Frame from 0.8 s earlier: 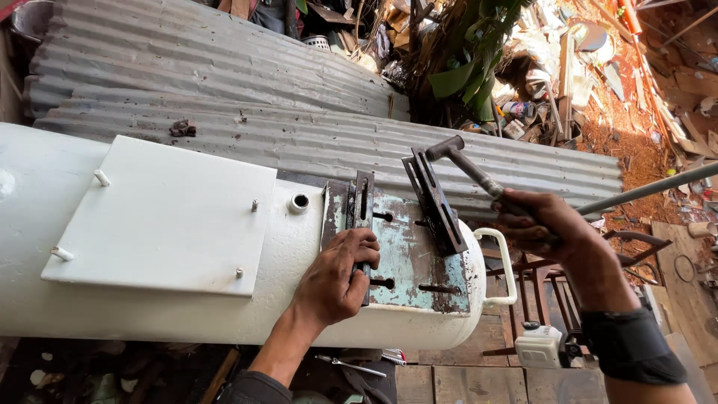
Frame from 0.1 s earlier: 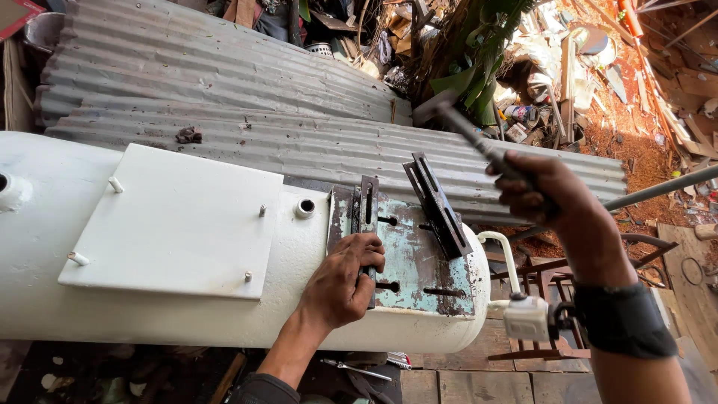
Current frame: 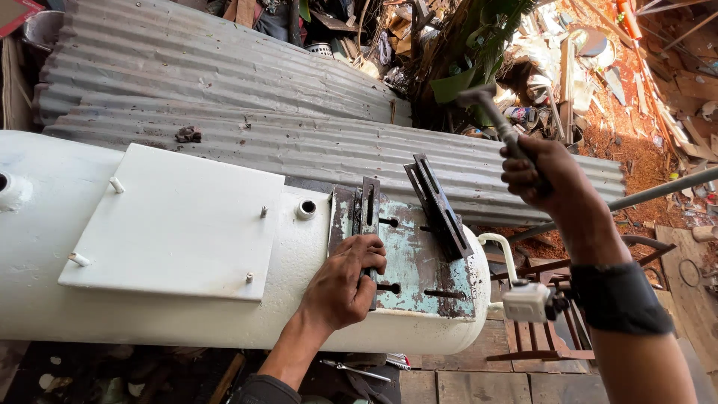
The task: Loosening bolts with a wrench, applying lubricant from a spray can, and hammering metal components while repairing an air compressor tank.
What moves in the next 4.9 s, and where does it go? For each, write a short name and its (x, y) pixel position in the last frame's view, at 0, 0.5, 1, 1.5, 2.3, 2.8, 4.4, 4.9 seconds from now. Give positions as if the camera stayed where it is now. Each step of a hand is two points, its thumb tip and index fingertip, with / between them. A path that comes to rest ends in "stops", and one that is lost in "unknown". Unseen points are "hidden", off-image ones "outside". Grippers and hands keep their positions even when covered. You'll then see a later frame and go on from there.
metal hammer: (505, 132) (517, 154) (491, 122) (478, 177) (469, 188) (471, 179) hidden hidden
dark slotted double metal rail: (440, 208) (435, 207) (438, 208) (435, 210) (436, 207) (439, 202) (425, 221) (425, 221)
left hand: (362, 278)/(379, 246) (360, 277)/(377, 243) (357, 277)/(375, 261) (360, 278)/(376, 247) (358, 275)/(376, 254) (356, 274)/(373, 240) (174, 376)/(194, 346) (237, 317)/(249, 279)
right hand: (515, 142)/(506, 156) (519, 155)/(513, 165) (505, 130)/(503, 149) (490, 180)/(494, 190) (497, 194)/(514, 208) (489, 189)/(509, 204) unknown

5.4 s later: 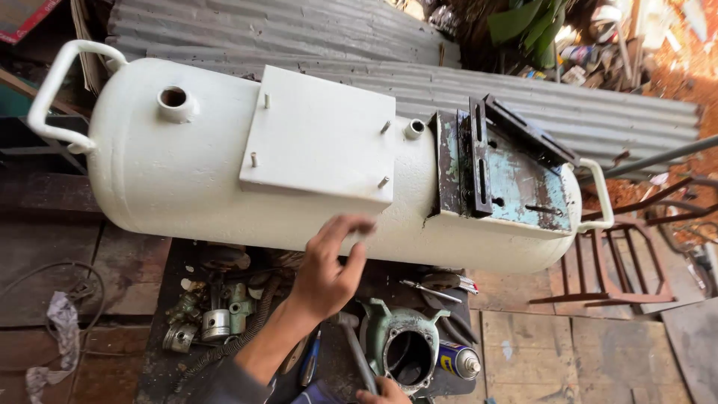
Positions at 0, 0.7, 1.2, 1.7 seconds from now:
metal hammer: (359, 355) (333, 335) (341, 341) hidden
wooden-handled wire brush: hidden (316, 306) (310, 306) (434, 310)
left hand: (358, 245)/(369, 227) (311, 358)/(302, 340) (307, 347)/(294, 336) unknown
right hand: (354, 389)/(360, 388) (324, 375)/(342, 358) (357, 371)/(360, 368) (458, 349)/(482, 311)

